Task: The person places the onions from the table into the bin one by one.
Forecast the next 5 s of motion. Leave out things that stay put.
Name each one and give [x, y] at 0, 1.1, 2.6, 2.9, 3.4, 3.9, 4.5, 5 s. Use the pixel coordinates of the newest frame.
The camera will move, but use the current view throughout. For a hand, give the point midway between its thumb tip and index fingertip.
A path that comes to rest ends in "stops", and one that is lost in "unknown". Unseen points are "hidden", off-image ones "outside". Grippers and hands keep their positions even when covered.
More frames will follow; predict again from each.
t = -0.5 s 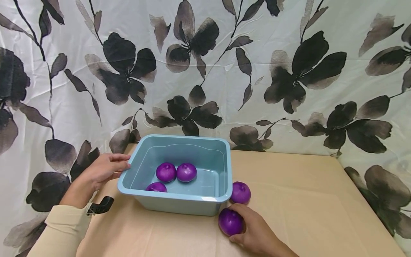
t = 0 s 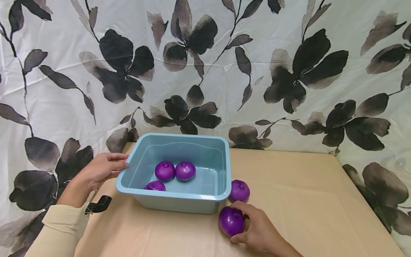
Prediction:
purple onion: [231, 221] [240, 214] [189, 170] [179, 168] [165, 171] [167, 181] [170, 186] [181, 188]
right hand: [235, 224] [243, 219] [193, 174] [183, 172] [170, 174] [172, 183] [173, 183] [196, 152]

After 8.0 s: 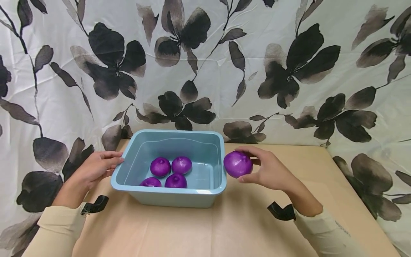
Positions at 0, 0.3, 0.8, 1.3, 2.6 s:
purple onion: [238, 164] [228, 158] [207, 152] [191, 151] [193, 168]
right hand: [241, 165] [231, 159] [208, 153] [195, 153] [197, 170]

